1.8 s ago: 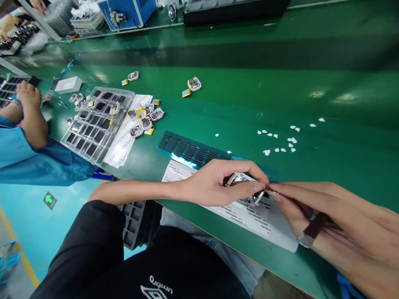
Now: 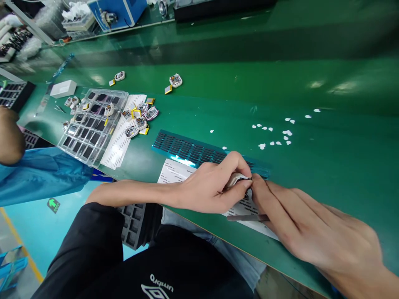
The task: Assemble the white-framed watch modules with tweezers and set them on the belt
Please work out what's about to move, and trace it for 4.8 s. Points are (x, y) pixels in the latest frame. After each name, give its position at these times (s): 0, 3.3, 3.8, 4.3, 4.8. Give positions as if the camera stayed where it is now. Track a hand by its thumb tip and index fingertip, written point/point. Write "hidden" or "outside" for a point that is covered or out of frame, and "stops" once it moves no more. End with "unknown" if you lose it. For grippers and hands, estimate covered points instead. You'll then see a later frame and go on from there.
metal tweezers: (246, 218) (304, 186) (307, 181) (313, 174) (315, 174)
white-framed watch module with yellow battery: (243, 184) (265, 204) (267, 206) stops
left hand: (251, 184)/(245, 178) (258, 212)/(278, 186) (258, 212)/(277, 184) (255, 215)/(279, 181) (257, 215)/(276, 186)
right hand: (262, 195)/(244, 176) (309, 170)/(287, 187) (301, 166)/(287, 189) (300, 161)/(285, 186) (300, 163)/(287, 188)

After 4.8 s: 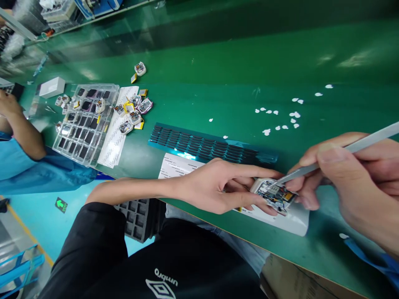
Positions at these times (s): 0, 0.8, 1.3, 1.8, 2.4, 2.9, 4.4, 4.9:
metal tweezers: (330, 159) (331, 156) (329, 159) (332, 157) (335, 155) (371, 166) (290, 237) (289, 242)
white-framed watch module with yellow battery: (274, 195) (270, 198) (267, 200) (270, 183) (261, 187) (261, 193) (236, 144) (233, 148)
left hand: (263, 206)/(283, 174) (258, 209)/(281, 179) (256, 200)/(280, 185) (265, 185)/(271, 179) (244, 179)/(258, 182) (246, 185)/(256, 188) (247, 149)/(218, 148) (257, 149)/(216, 153)
right hand: (314, 147)/(297, 176) (304, 153)/(288, 174) (297, 162)/(283, 177) unknown

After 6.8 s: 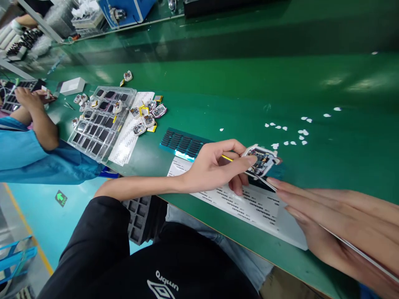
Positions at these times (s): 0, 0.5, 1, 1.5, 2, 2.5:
metal tweezers: (330, 233) (324, 234) (317, 227) (322, 222) (315, 221) (347, 209)
white-framed watch module with yellow battery: (261, 161) (249, 137) (213, 113) (197, 62) stops
purple-cased watch module with yellow battery: (159, 111) (159, 111) (159, 111) (175, 114) (201, 117) (244, 123)
left hand: (286, 161)/(245, 165) (246, 134)/(237, 139) (218, 123)/(206, 132) (177, 105)/(175, 104) (162, 107)/(168, 100) (245, 122)/(237, 120)
right hand: (294, 213)/(282, 194) (296, 224)/(271, 197) (275, 189)/(291, 185) (279, 200)/(293, 188) (276, 203)/(290, 196) (322, 187)/(301, 168)

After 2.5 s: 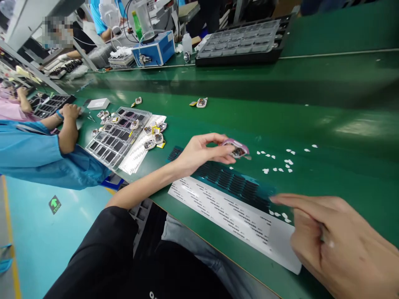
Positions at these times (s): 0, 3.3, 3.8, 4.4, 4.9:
metal tweezers: (312, 220) hidden hidden (308, 208) (294, 220)
purple-cased watch module with yellow battery: (236, 149) hidden hidden (257, 226) (258, 228)

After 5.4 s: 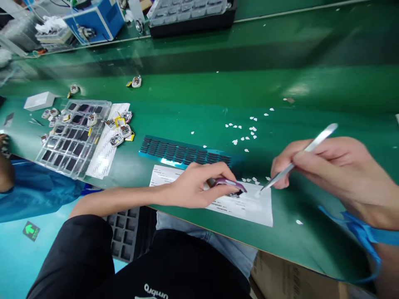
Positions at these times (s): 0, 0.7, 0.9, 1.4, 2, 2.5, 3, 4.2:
metal tweezers: (266, 174) (275, 159) (273, 159) (271, 159) (272, 159) (273, 158) (288, 161) (272, 174)
purple-cased watch module with yellow battery: (231, 186) (235, 185) (236, 185) (236, 186) (236, 188) (235, 189) (220, 156) (232, 179)
left hand: (241, 191)/(235, 188) (231, 197)/(246, 175) (232, 197)/(248, 174) (233, 199)/(247, 175) (233, 200)/(246, 176) (233, 188)/(245, 181) (221, 152)/(225, 151) (232, 177)/(236, 178)

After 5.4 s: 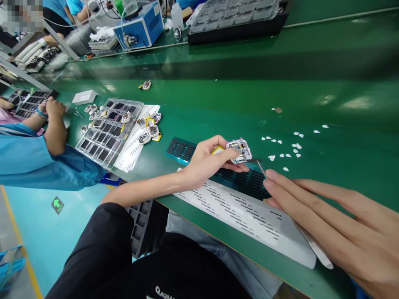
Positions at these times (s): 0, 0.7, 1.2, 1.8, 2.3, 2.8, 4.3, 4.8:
metal tweezers: (300, 228) (287, 236) (296, 236) (310, 235) (316, 231) (318, 199) outside hidden
purple-cased watch module with yellow battery: (239, 150) (242, 159) (249, 158) (252, 159) (255, 163) (256, 165) (199, 102) (193, 101)
left hand: (243, 150)/(227, 152) (262, 157)/(232, 158) (258, 159)/(251, 147) (257, 160)/(257, 150) (259, 163)/(261, 153) (258, 170)/(260, 154) (204, 110)/(199, 102) (282, 123)/(275, 117)
right hand: (287, 211)/(257, 196) (282, 214)/(250, 195) (273, 212)/(252, 197) (283, 216)/(275, 190) (292, 224)/(267, 201) (299, 194)/(275, 186) (381, 121)/(379, 112) unknown

